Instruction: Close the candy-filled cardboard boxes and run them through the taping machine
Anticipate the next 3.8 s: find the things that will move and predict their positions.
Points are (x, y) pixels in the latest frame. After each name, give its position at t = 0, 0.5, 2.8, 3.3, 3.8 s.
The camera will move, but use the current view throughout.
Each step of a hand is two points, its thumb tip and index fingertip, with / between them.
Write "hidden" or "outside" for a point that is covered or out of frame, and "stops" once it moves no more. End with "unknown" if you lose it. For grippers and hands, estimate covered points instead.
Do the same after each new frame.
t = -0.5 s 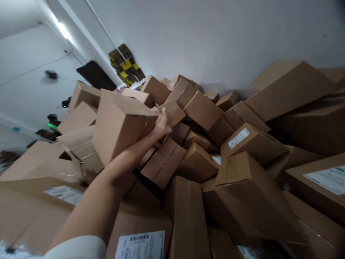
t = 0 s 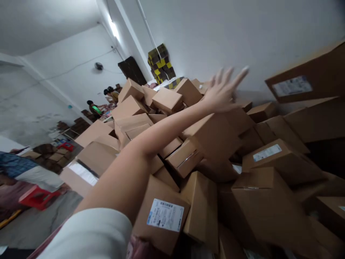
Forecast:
medium taped cardboard box: (213, 137) (246, 142) stops
long cardboard box with dark seam: (202, 210) (202, 210) (101, 175) (58, 196) hidden
cardboard box with white label: (162, 214) (162, 214) hidden (191, 256) hidden
left hand: (240, 103)/(224, 95) (243, 167)/(238, 148) (74, 175)/(96, 152) outside unknown

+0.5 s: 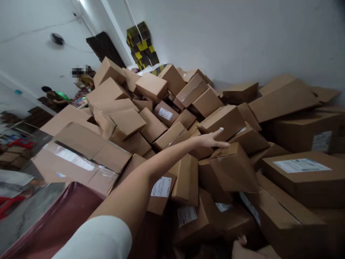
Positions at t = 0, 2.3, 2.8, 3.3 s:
long cardboard box with dark seam: (184, 180) (87, 155) (46, 164) hidden
cardboard box with white label: (160, 191) hidden (181, 203) outside
left hand: (218, 141)/(215, 127) (53, 157)/(76, 136) outside unknown

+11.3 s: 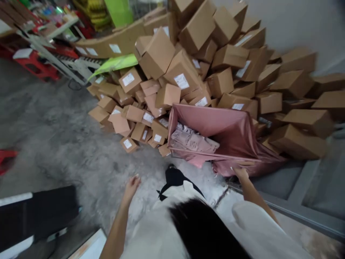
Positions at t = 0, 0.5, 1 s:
left hand: (141, 178)/(139, 180) (120, 182)/(120, 184) (98, 154)/(100, 155)

